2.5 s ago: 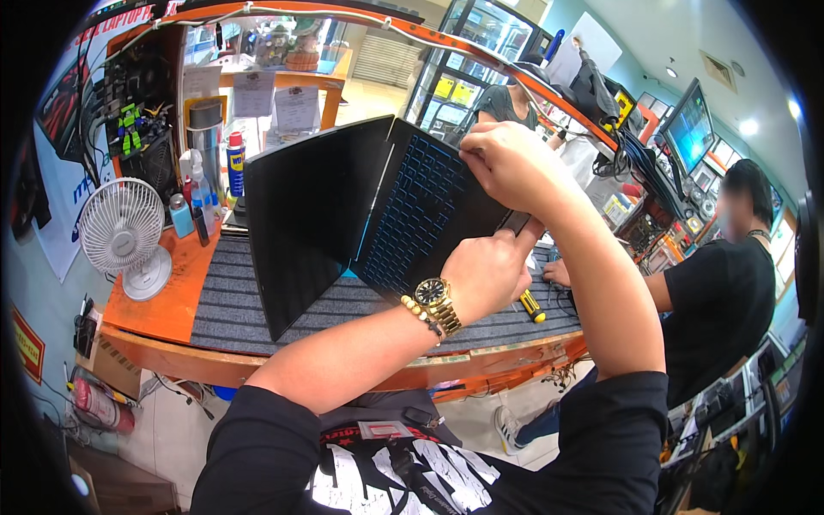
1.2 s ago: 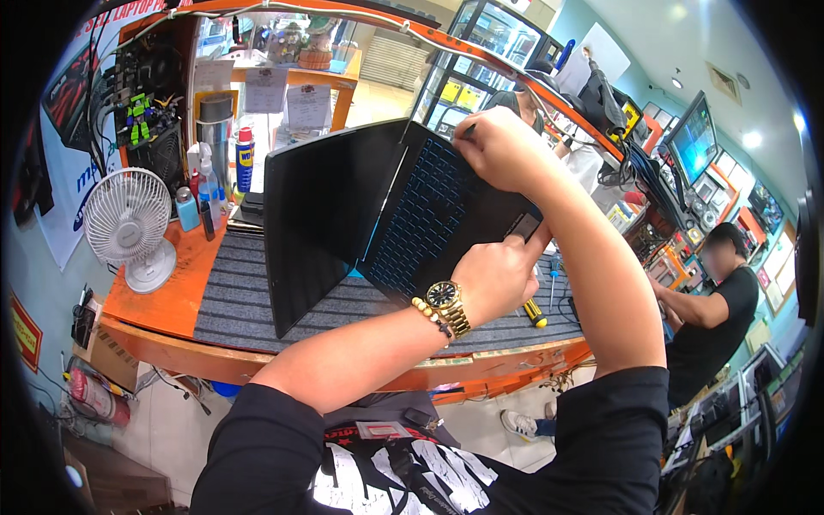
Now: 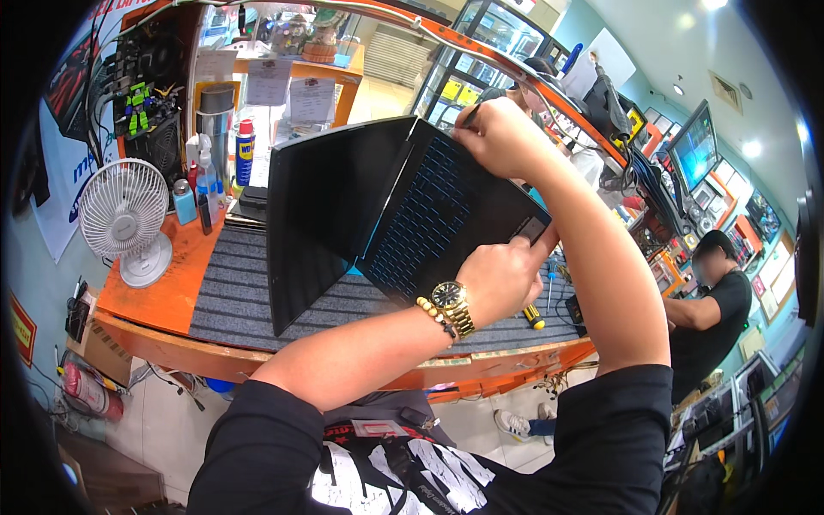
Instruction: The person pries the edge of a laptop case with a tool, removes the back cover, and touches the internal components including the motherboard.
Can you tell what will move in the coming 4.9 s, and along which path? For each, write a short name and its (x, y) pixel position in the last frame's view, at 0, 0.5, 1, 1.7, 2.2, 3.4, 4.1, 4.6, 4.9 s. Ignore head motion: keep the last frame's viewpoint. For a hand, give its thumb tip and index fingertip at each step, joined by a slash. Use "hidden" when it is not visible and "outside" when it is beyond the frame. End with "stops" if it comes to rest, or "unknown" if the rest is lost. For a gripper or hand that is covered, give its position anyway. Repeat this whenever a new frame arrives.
black laptop with blue keys: (393, 212) (393, 207) (390, 208) (391, 209) (440, 212) (397, 301) (414, 307) (430, 305) (438, 305)
thin metal pry tool: (469, 118) (460, 102) (445, 98) (453, 83) (567, 256) (379, 183) (453, 202) (562, 241) (554, 261)
left hand: (531, 274)/(556, 215) (531, 272)/(556, 218) (533, 273)/(539, 243) (531, 274)/(548, 232) (281, 276)/(258, 223) (335, 373)/(353, 370) (370, 431)/(376, 401) (406, 259)/(422, 222) (412, 259)/(424, 225)
right hand: (454, 137)/(462, 133) (443, 122)/(459, 128) (438, 120)/(444, 119) (452, 91)/(451, 97) (555, 251)/(537, 242) (388, 209)/(396, 193) (446, 221)/(446, 231) (555, 233)/(531, 234) (547, 258)/(543, 253)

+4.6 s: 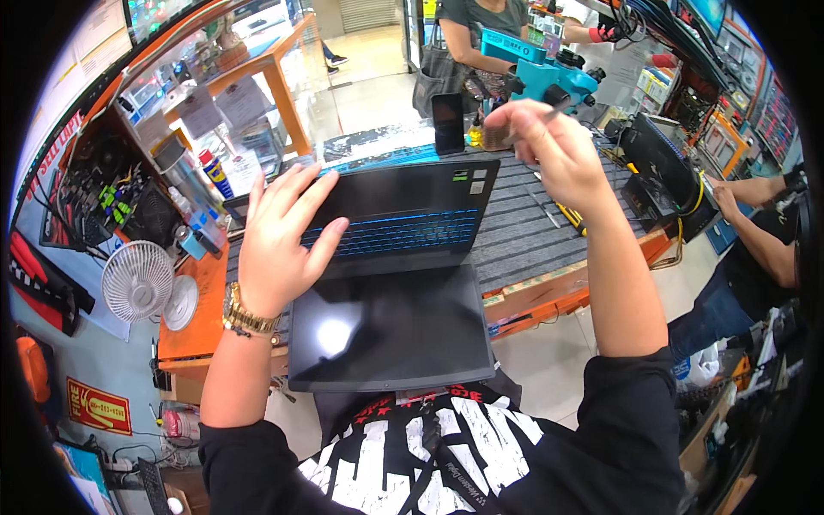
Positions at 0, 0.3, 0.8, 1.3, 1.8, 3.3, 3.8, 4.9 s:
black laptop with blue keys: (384, 264) (394, 260) (395, 257) (392, 256) (393, 256) (442, 246) (445, 247) (446, 251)
thin metal pry tool: (541, 121) (545, 152) (530, 133) (528, 130) (531, 132) (531, 185) (525, 198) (520, 204)
right hand: (521, 113)/(494, 126) (531, 151)/(526, 146) (504, 151)/(502, 149) (507, 153)/(505, 151) (511, 156)/(512, 152) (508, 183)/(500, 180) (504, 191)/(504, 187) (507, 198)/(506, 193)

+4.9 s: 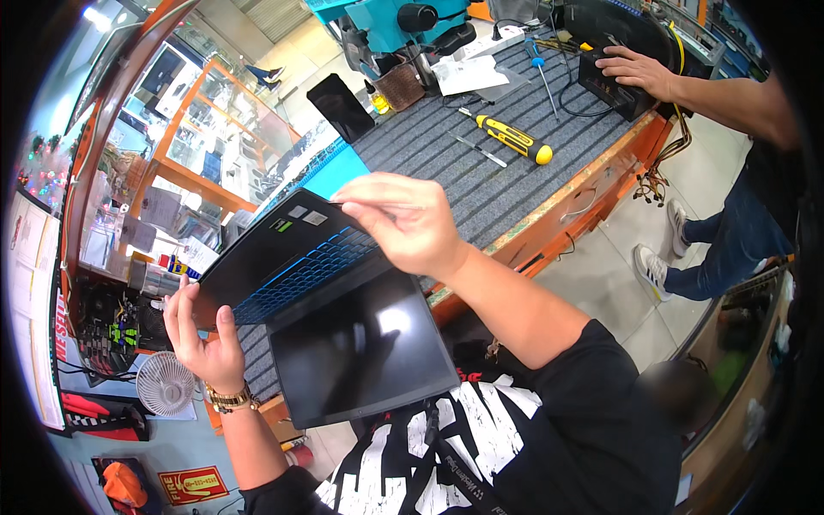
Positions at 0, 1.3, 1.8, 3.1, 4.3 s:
black laptop with blue keys: (328, 291) (333, 294) (334, 294) (321, 310) (314, 309)
thin metal pry tool: (376, 203) (372, 190) (369, 207) (375, 226) (368, 280)
left hand: (225, 304)/(195, 283) (225, 305)/(194, 285) (229, 305)/(194, 285) (206, 315)/(187, 298) (211, 313)/(189, 296)
right hand: (353, 207)/(348, 202) (347, 200)/(347, 204) (344, 209)/(348, 208) (333, 253)/(336, 252) (328, 260)/(329, 253)

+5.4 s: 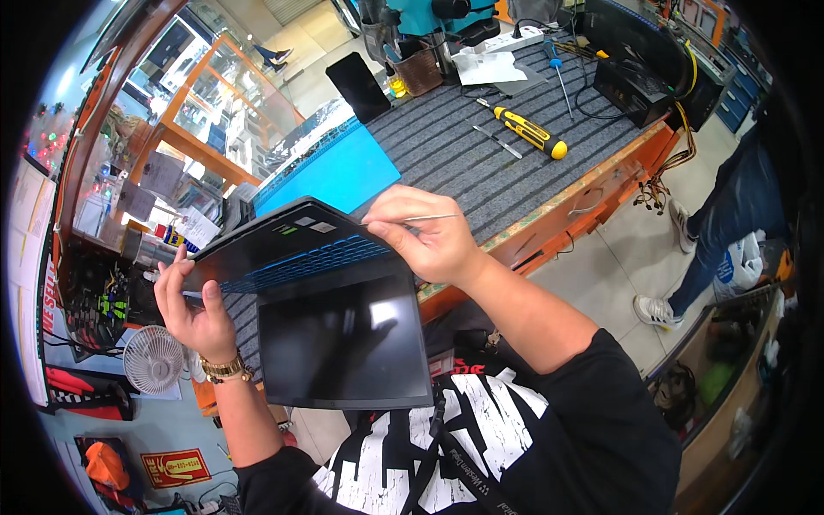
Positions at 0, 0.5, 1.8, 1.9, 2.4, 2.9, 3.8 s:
thin metal pry tool: (415, 219) (405, 265) (423, 253) (414, 246) (418, 248) (433, 248) (429, 252)
right hand: (374, 229)/(374, 228) (370, 236)/(370, 230) (389, 246)/(391, 239) (391, 245)/(392, 238) (393, 247)/(393, 241) (404, 248)/(402, 243) (408, 252)/(406, 246)

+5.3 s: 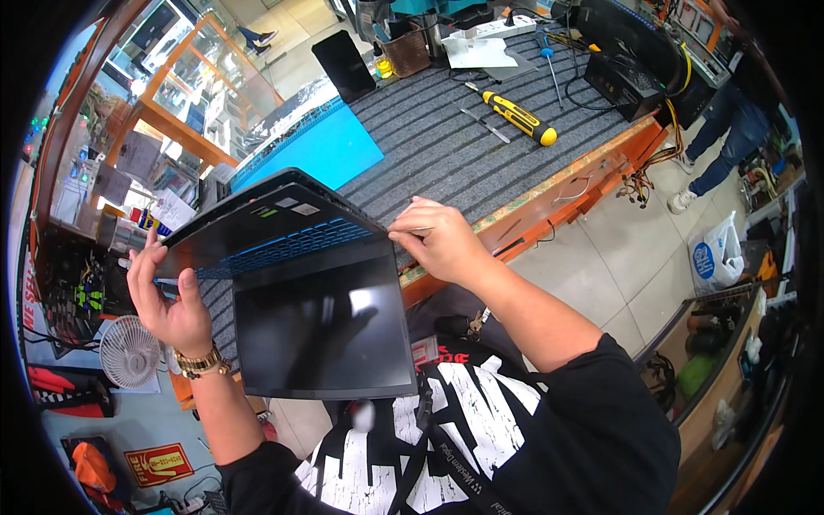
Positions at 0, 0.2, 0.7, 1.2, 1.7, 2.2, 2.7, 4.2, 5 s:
black laptop with blue keys: (306, 264) (306, 264) (305, 265) (303, 265) (292, 276) (279, 289) (290, 289) (264, 204) (291, 179)
thin metal pry tool: (412, 232) (408, 236) (407, 239) (420, 218) (432, 200) (443, 183) hidden hidden (448, 180)
left hand: (188, 263)/(161, 245) (188, 264)/(162, 245) (188, 264)/(162, 245) (188, 263)/(162, 245) (198, 261)/(164, 246) (193, 262)/(164, 247) (177, 272)/(161, 246) (151, 285)/(163, 261) (150, 168)/(169, 153)
right hand: (395, 238)/(397, 233) (394, 239)/(396, 235) (395, 240)/(399, 238) (399, 243)/(401, 242) (397, 243)/(399, 240) (459, 171)/(470, 164) (202, 260)/(203, 219) (195, 98)/(231, 72) (120, 36)/(146, 7)

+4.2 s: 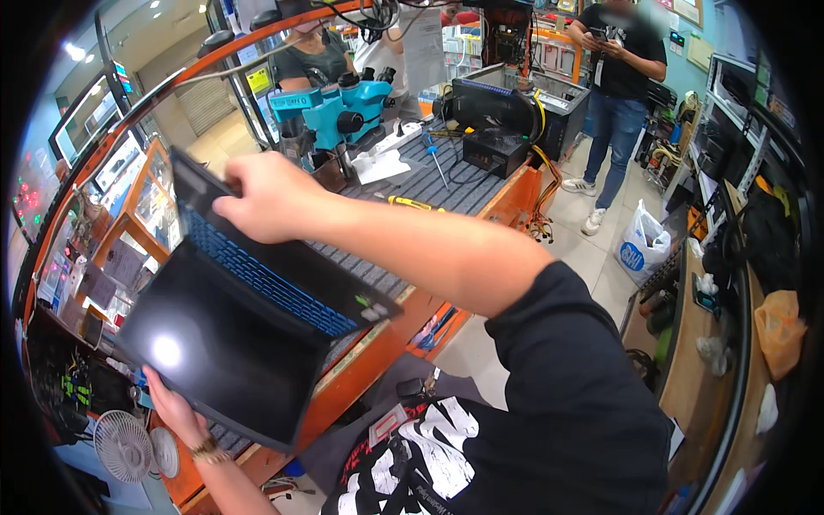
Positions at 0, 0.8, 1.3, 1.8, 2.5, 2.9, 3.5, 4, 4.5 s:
black laptop with blue keys: (251, 296) (275, 270) (250, 278) (225, 326) (164, 362) (172, 343) (188, 326) (184, 328) (188, 347)
left hand: (151, 372)/(158, 356) (150, 270)/(161, 262) (146, 244)/(161, 235) (137, 248)/(158, 252) (95, 358)/(108, 328) (140, 378)/(133, 339) (128, 369)/(128, 330) (111, 369)/(108, 341) (91, 365)/(90, 344)
right hand: (221, 211)/(237, 199) (237, 169)/(229, 155) (242, 164)/(239, 183) (144, 335)/(148, 305) (161, 402)/(132, 332) (166, 387)/(144, 312) (188, 283)/(185, 220) (166, 291)/(161, 244) (158, 295)/(156, 280)

